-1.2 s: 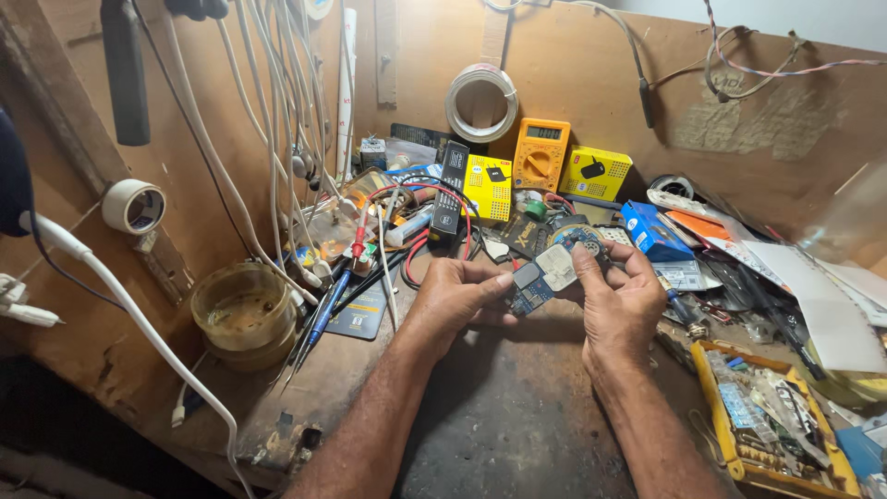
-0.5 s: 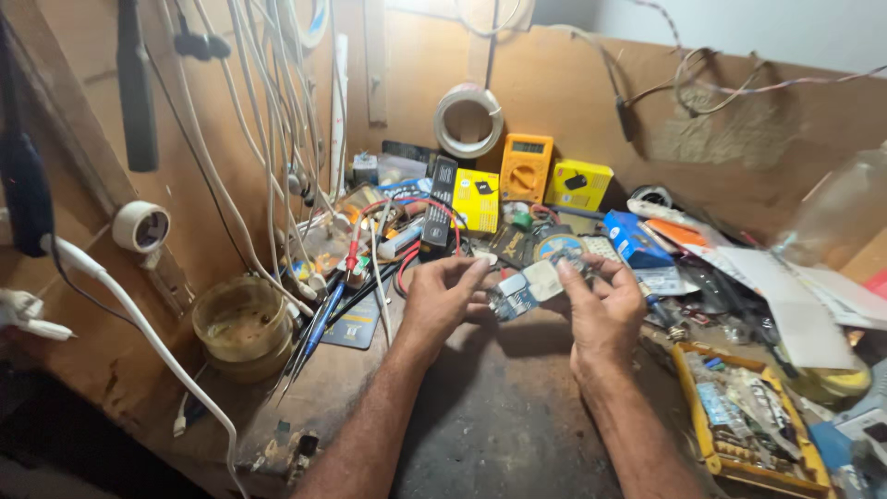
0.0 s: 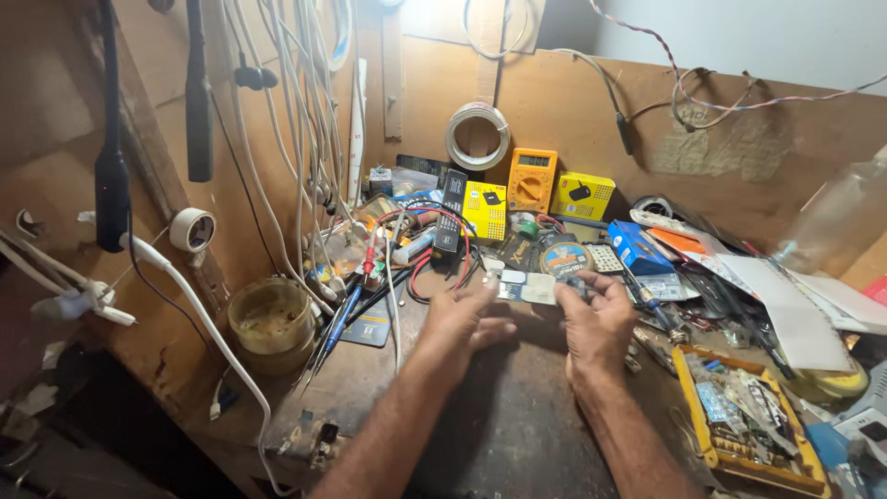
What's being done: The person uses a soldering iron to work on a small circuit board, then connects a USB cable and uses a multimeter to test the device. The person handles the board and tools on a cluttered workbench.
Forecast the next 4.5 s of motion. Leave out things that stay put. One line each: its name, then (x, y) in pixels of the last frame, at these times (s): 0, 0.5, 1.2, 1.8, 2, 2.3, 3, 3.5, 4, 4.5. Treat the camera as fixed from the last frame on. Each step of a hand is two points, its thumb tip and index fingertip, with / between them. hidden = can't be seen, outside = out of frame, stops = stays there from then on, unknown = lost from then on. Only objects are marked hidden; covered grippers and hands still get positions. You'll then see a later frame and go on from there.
small phone circuit board: (535, 287) (501, 299) (493, 302) (498, 304) (497, 305) (476, 324) stops
purple soldering iron: hidden hidden hidden hidden hidden outside outside outside (665, 258) (658, 296)
left hand: (493, 282)/(497, 295) (489, 283)/(487, 283) (505, 322)/(483, 290) (501, 322)/(480, 306) (508, 316)/(483, 291) (623, 296)/(611, 235) outside outside (643, 226)/(644, 240) (639, 283)/(643, 298)
right hand: (559, 287)/(580, 274) (571, 283)/(582, 282) (554, 287)/(568, 292) (553, 287)/(566, 292) (562, 286)/(574, 292) (648, 271)/(681, 257) outside outside (703, 318)/(730, 321) (684, 294)/(670, 267)

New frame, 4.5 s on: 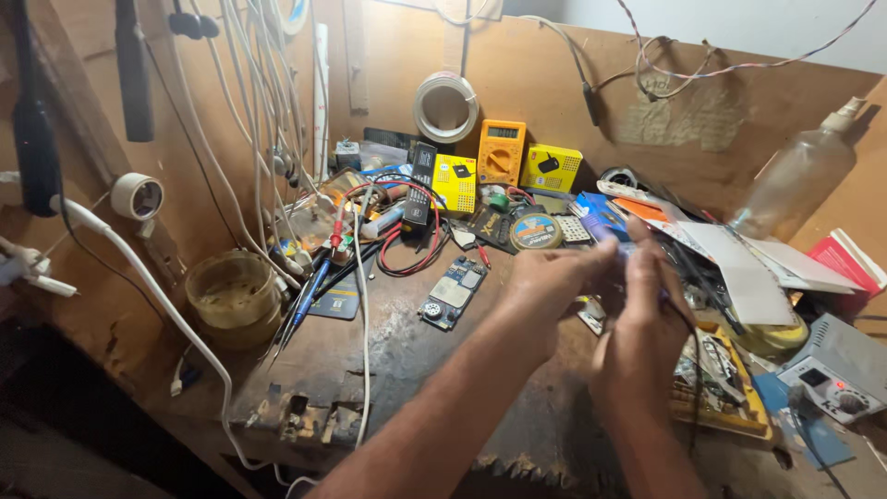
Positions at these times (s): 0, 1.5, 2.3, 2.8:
purple soldering iron: (621, 252) (601, 315) stops
left hand: (606, 246)/(610, 261) (513, 300)/(502, 291) (513, 292)/(504, 287) (514, 291)/(503, 285)
right hand: (647, 252)/(635, 228) (576, 304)/(579, 303) stops

